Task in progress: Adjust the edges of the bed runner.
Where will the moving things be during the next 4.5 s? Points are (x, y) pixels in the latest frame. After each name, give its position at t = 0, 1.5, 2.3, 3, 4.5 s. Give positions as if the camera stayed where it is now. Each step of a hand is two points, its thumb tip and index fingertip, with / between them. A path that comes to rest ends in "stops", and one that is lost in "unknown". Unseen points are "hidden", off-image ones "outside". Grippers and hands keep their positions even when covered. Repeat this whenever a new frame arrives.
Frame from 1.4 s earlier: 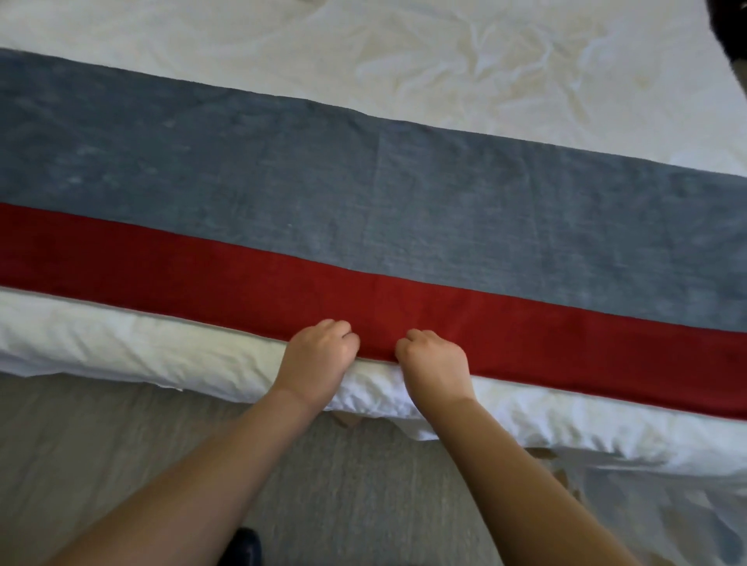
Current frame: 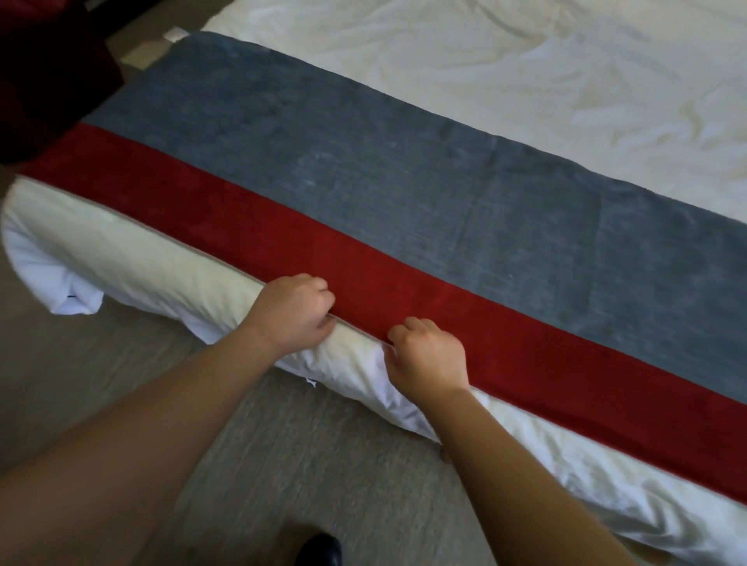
blue-gray and red bed runner: (461, 263) (581, 302) (580, 293) (580, 295) (564, 302)
left hand: (332, 315)/(317, 312) (596, 180)/(589, 166) (540, 149)/(533, 151) (508, 138)/(502, 139) (645, 186)/(635, 186)
right hand: (398, 369)/(404, 365) (614, 194)/(610, 181) (645, 185)/(645, 191) (675, 196)/(671, 202) (677, 194)/(676, 205)

